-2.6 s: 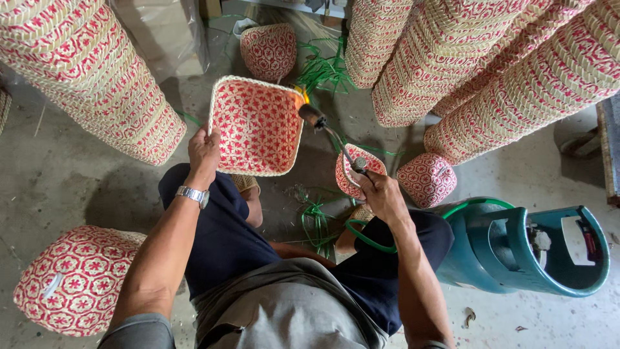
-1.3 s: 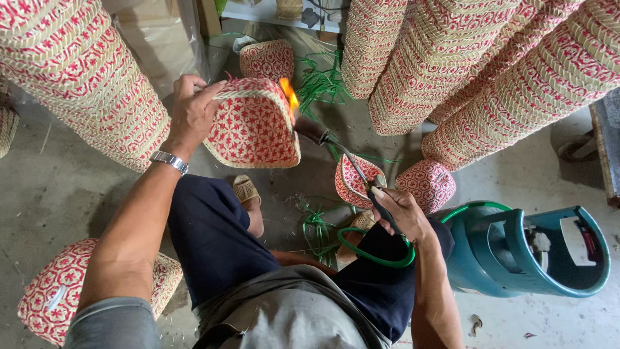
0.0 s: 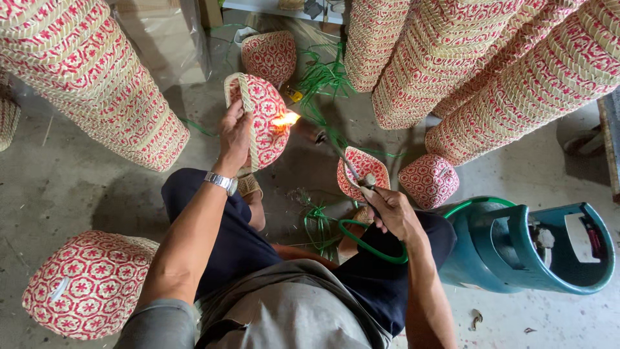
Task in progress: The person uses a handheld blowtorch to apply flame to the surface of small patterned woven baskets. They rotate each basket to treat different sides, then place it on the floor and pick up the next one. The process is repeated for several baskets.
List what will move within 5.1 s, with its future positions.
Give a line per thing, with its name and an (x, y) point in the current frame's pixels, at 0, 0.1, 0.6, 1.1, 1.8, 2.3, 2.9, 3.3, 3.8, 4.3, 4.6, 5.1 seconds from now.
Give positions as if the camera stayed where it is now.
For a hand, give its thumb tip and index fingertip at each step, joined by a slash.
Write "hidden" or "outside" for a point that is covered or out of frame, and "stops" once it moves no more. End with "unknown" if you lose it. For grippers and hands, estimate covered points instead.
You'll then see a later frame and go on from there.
gas blowtorch: (344, 163) (341, 164) (348, 148) (354, 144) (346, 144) (345, 145) (343, 150) (348, 148) (335, 130) (344, 150) (348, 135) (327, 145)
red-patterned woven basket: (258, 121) (258, 123) (254, 135) (242, 125) (223, 110) (217, 103) (221, 98) (227, 102) (245, 116) (241, 110) (246, 117) (248, 113)
left hand: (255, 99)/(253, 77) (256, 102)/(260, 84) (235, 101)/(243, 108) (198, 88)/(206, 93) (152, 88)/(179, 80) (156, 95)/(175, 79) (154, 87)/(172, 73) (166, 70)/(182, 84) (217, 79)/(222, 94) (195, 81)/(205, 83) (202, 86)/(211, 92) (211, 89)/(218, 79)
right hand: (365, 194)/(364, 208) (363, 194)/(361, 207) (371, 172)/(369, 189) (383, 171)/(379, 188) (384, 174)/(381, 194) (374, 177)/(370, 194) (375, 184)/(371, 202) (376, 175)/(373, 193) (368, 158)/(364, 171) (370, 179)/(365, 187) (373, 164)/(371, 180) (356, 176)/(350, 178)

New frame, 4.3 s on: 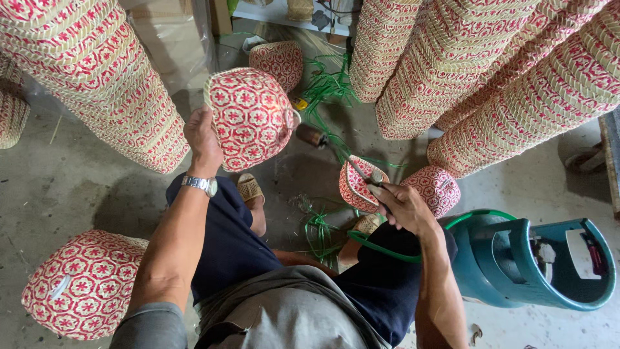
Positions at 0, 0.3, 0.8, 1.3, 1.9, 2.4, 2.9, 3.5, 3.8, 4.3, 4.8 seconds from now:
gas blowtorch: (349, 161) (353, 146) (332, 155) (348, 164) (367, 138) (369, 155) (340, 164) (371, 134) (372, 115) (349, 120) (333, 131)
red-patterned woven basket: (249, 118) (254, 128) (255, 123) (238, 107) (244, 119) (239, 113) (244, 116) (201, 87) (81, 88) outside (52, 279)
left hand: (206, 89)/(215, 91) (212, 94)/(221, 100) (221, 97)/(228, 88) (185, 100)/(201, 84) (185, 82)/(197, 81) (179, 79)/(191, 74) (204, 91)/(212, 79) (138, 81)/(156, 63) (38, 126)/(38, 94) outside (106, 287)/(104, 307)
right hand: (374, 190)/(369, 198) (377, 175)/(375, 191) (361, 187)/(354, 189) (371, 190)/(368, 203) (400, 170)/(394, 184) (392, 180)/(394, 203) (374, 188)/(372, 202) (394, 165)/(394, 186) (390, 148)/(386, 169) (364, 144)/(358, 159) (349, 153)/(346, 166)

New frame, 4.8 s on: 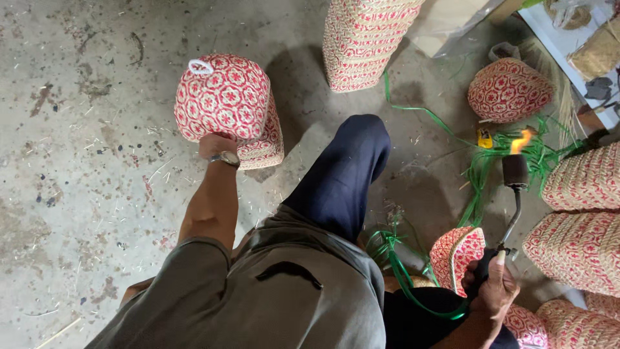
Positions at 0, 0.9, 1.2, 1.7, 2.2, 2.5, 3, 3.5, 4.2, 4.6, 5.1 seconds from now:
gas blowtorch: (513, 215) (510, 222) (508, 221) (500, 215) (535, 242) (568, 261) (569, 277) (584, 257) (564, 257) (543, 271) (512, 257)
red-patterned woven basket: (222, 98) (237, 111) stops
red-patterned woven basket: (457, 259) (457, 259) (457, 259) (457, 259) (457, 259) (457, 259) (457, 259) (471, 265) (436, 223) (469, 153) (441, 112)
left hand: (236, 132)/(224, 142) (239, 74)/(236, 76) (246, 86)/(240, 83) (256, 117)/(222, 63) (256, 113)/(228, 65) (357, 130)/(358, 90) (452, 292)/(476, 287) (466, 284)/(468, 280) (461, 234)/(455, 227) (478, 136)/(470, 145) (433, 78)/(438, 82)
right hand: (504, 249)/(484, 252) (499, 255)/(480, 255) (497, 255)/(479, 254) (490, 244)/(468, 255) (507, 269)/(489, 269) (518, 292)/(504, 299) (520, 298)/(507, 297) (540, 287)/(532, 288) (519, 279)/(509, 285) (497, 289)/(475, 289) (468, 274)/(445, 275)

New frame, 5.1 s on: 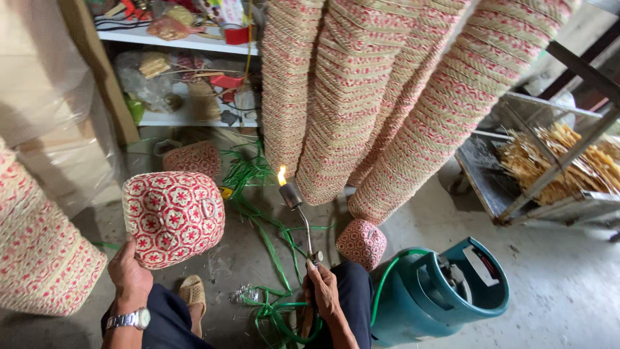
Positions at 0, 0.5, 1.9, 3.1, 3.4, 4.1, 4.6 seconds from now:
gas blowtorch: (305, 225) (275, 216) (280, 214) (280, 230) (270, 238) (274, 231) (275, 233)
red-patterned woven basket: (174, 217) (162, 223) (186, 232) (157, 207) (157, 206) (160, 209) (166, 211)
left hand: (126, 220)/(136, 215) (105, 219)/(120, 222) (118, 226)/(127, 248) (113, 232)/(141, 206) (121, 233)/(142, 208) (100, 227)/(113, 220) (99, 216)/(124, 229)
right hand: (309, 260)/(307, 277) (286, 251)/(287, 265) (313, 235)/(320, 249) (312, 256)/(318, 270) (298, 268)/(298, 273) (305, 261)/(309, 277) (304, 260)/(310, 274)

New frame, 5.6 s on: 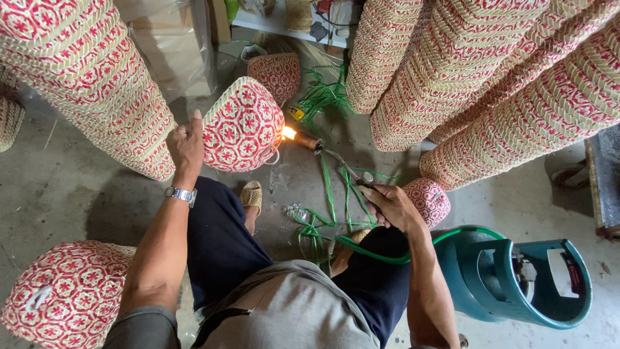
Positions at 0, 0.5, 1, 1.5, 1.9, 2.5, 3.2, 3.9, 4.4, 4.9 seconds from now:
gas blowtorch: (343, 165) (327, 145) (323, 163) (336, 159) (318, 157) (319, 172) (351, 164) (335, 148) (358, 154) (352, 141)
red-patterned woven basket: (242, 127) (257, 124) (251, 120) (244, 119) (240, 117) (230, 113) (242, 104) (261, 116) (254, 112) (254, 109)
left hand: (201, 96)/(200, 136) (235, 118)/(242, 134) (233, 123)/(243, 117) (215, 121)/(219, 114) (230, 122)/(234, 116) (204, 113)/(213, 107) (182, 105)/(193, 107) (244, 108)/(254, 109) (216, 102)/(226, 100) (231, 113)/(238, 111)
right hand: (365, 190)/(359, 197) (352, 180)/(349, 183) (348, 193)/(352, 203) (355, 187)/(359, 203) (344, 192)/(344, 198) (343, 203)/(351, 216) (374, 190)/(369, 202) (364, 178)/(359, 183) (384, 186)/(384, 201) (375, 173)/(376, 187)

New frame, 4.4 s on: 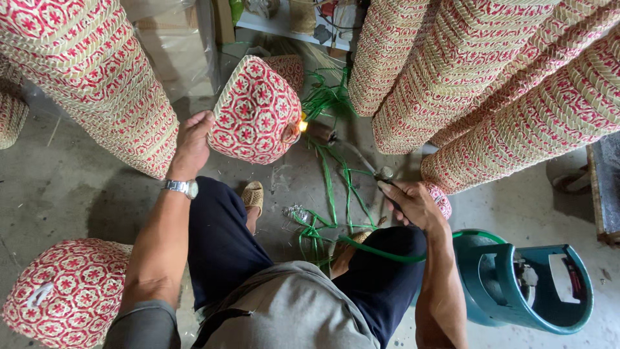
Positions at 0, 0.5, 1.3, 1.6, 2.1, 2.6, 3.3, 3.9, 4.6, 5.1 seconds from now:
gas blowtorch: (358, 155) (352, 142) (350, 130) (346, 111) (321, 108) (363, 119) (352, 122) (287, 170) (324, 147) (341, 144)
red-patterned woven basket: (255, 111) (255, 108) (237, 89) (250, 99) (264, 108) (286, 134) (303, 192) (284, 153) (275, 148) (271, 144)
left hand: (216, 100)/(227, 98) (231, 111)/(238, 110) (242, 149)/(252, 131) (249, 159)/(258, 144) (263, 168)/(272, 151) (307, 199)/(307, 171) (275, 175)/(265, 184) (259, 161)/(256, 155) (251, 161)/(251, 152) (247, 157)/(242, 143)
right hand: (383, 187)/(384, 202) (375, 174)/(376, 189) (371, 163)/(376, 179) (368, 143)/(373, 164) (342, 138)/(338, 143) (333, 154)/(336, 166) (344, 163)/(354, 174) (313, 203)/(317, 195) (333, 184)/(338, 182) (355, 182)/(357, 188)

